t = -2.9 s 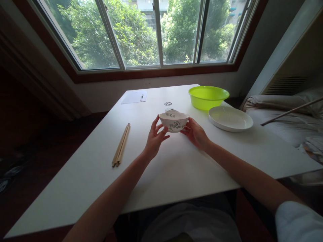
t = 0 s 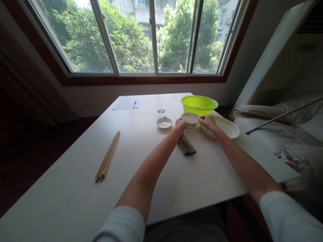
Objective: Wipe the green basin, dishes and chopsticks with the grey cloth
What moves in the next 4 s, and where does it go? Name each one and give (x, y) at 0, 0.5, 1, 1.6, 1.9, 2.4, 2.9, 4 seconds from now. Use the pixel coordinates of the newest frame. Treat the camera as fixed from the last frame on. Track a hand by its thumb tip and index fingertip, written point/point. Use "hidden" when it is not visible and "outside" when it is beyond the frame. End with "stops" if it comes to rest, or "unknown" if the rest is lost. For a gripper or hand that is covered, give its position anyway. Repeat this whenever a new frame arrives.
small white saucer: (164, 123) (164, 123) (163, 124) (159, 126) (156, 138) (158, 140) (159, 143) (152, 138)
grey cloth: (186, 145) (186, 145) (186, 145) (186, 145) (186, 145) (186, 145) (186, 145) (175, 137)
right hand: (199, 120)/(199, 120) (200, 116)/(201, 116) (180, 125)/(178, 123) (179, 132)/(176, 130) (173, 136)/(171, 131) (168, 142)/(168, 135) (170, 142)/(168, 136) (175, 139)/(173, 128)

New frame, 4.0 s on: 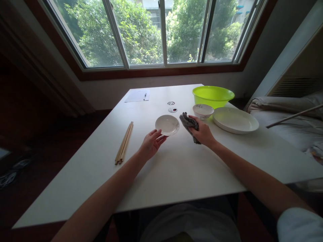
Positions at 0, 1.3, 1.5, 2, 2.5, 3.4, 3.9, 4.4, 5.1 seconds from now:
small white saucer: (167, 125) (171, 128) (170, 127) (170, 127) (176, 136) (169, 135) (172, 137) (173, 137) (167, 131)
grey cloth: (190, 125) (187, 127) (186, 128) (185, 129) (185, 128) (180, 128) (178, 125) (176, 126) (167, 139)
left hand: (163, 130)/(162, 130) (166, 134)/(163, 124) (165, 132)/(161, 123) (165, 132)/(163, 124) (168, 137)/(170, 129) (156, 126)/(174, 127) (163, 126)/(181, 132) (165, 127)/(180, 131) (157, 125)/(170, 131)
right hand: (190, 127)/(188, 116) (186, 131)/(181, 120) (185, 132)/(180, 121) (186, 133)/(180, 123) (190, 132)/(180, 124) (183, 133)/(175, 122) (182, 131)/(176, 120) (179, 132)/(171, 122) (174, 144)/(163, 141)

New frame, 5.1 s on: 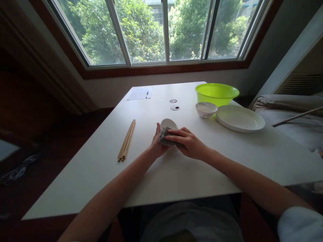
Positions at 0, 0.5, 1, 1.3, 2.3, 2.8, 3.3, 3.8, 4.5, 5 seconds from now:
small white saucer: (169, 130) (169, 130) (164, 129) (164, 129) (166, 133) (168, 133) (175, 137) (176, 134) (173, 132) (172, 131)
grey cloth: (169, 137) (168, 137) (169, 139) (170, 139) (179, 134) (179, 134) (176, 129) (172, 139) (173, 141) (178, 137)
left hand: (159, 123)/(172, 129) (158, 124)/(173, 129) (153, 122)/(171, 124) (153, 122)/(168, 123) (155, 123)/(171, 124) (157, 123)/(173, 126) (163, 125)/(183, 132) (165, 125)/(178, 133) (163, 124)/(179, 129) (162, 122)/(177, 125)
right hand: (176, 143)/(165, 139) (176, 143)/(164, 139) (179, 143)/(168, 142) (180, 143)/(169, 142) (186, 136)/(177, 134) (186, 137)/(176, 134) (182, 134)/(172, 128) (175, 143)/(167, 134) (179, 144)/(170, 141) (183, 138)/(177, 138)

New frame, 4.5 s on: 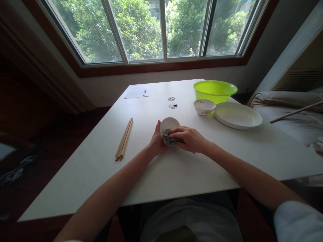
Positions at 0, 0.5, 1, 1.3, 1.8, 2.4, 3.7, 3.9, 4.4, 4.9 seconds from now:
small white saucer: (170, 129) (170, 129) (169, 128) (172, 131) (173, 134) (172, 131) (168, 128) (165, 128) (164, 126) (167, 127)
grey cloth: (171, 138) (176, 134) (173, 134) (178, 128) (173, 135) (175, 134) (187, 121) (189, 123) (197, 128) (197, 128)
left hand: (160, 121)/(176, 127) (159, 119)/(174, 122) (158, 121)/(173, 122) (163, 121)/(178, 124) (167, 123)/(180, 127) (163, 120)/(177, 125) (157, 120)/(172, 121) (153, 120)/(170, 121) (152, 119)/(167, 120) (158, 121)/(170, 124)
right hand: (176, 141)/(168, 138) (181, 135)/(175, 135) (179, 138)/(170, 136) (183, 127)/(175, 129) (175, 135)/(167, 136) (179, 136)/(172, 134) (191, 125)/(182, 121) (192, 126)/(186, 120) (178, 136)/(173, 131) (173, 139)/(168, 137)

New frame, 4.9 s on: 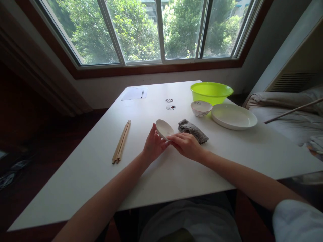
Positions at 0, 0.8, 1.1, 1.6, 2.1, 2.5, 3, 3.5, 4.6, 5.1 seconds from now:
small white saucer: (165, 130) (172, 125) (168, 123) (166, 123) (169, 124) (164, 123) (166, 121) (167, 123) (167, 124) (168, 126)
grey cloth: (193, 131) (193, 131) (193, 131) (187, 128) (182, 122) (168, 130) (172, 130) (176, 123) (181, 127) (183, 128)
left hand: (155, 123)/(167, 127) (163, 128)/(164, 126) (159, 126)/(160, 125) (157, 127)/(158, 125) (161, 127)/(162, 127) (158, 126)/(157, 126) (158, 125)/(158, 124) (158, 126)/(158, 126) (158, 126)/(158, 124) (160, 127)/(161, 123)
right hand: (170, 142)/(166, 140) (183, 122)/(180, 121) (189, 117)/(187, 116) (189, 131)/(184, 126) (184, 127)/(178, 117) (175, 138)/(162, 134) (180, 135)/(167, 131) (184, 128)/(174, 120) (184, 130)/(177, 119) (185, 129)/(179, 117)

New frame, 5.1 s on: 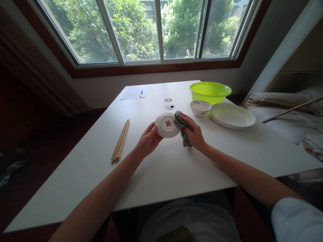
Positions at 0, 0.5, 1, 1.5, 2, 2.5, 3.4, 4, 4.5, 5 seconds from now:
small white saucer: (168, 124) (170, 129) (170, 130) (169, 121) (168, 122) (163, 122) (165, 126) (159, 121) (161, 120) (169, 124)
grey cloth: (183, 126) (182, 126) (177, 125) (169, 126) (168, 129) (170, 130) (171, 129) (176, 122) (182, 125) (195, 129)
left hand: (160, 125)/(160, 122) (165, 132)/(168, 126) (170, 137)/(171, 130) (167, 133)/(168, 126) (159, 123)/(162, 121) (152, 123)/(154, 120) (161, 125)/(160, 122) (151, 121)/(150, 120) (157, 126)/(157, 122) (167, 135)/(165, 126)
right hand: (184, 127)/(178, 116) (185, 129)/(177, 116) (182, 131)/(174, 118) (177, 133)/(165, 124) (173, 136)/(161, 135) (177, 134)/(164, 132) (177, 134)/(166, 128) (183, 128)/(175, 123) (181, 123)/(179, 119) (176, 125)/(175, 125)

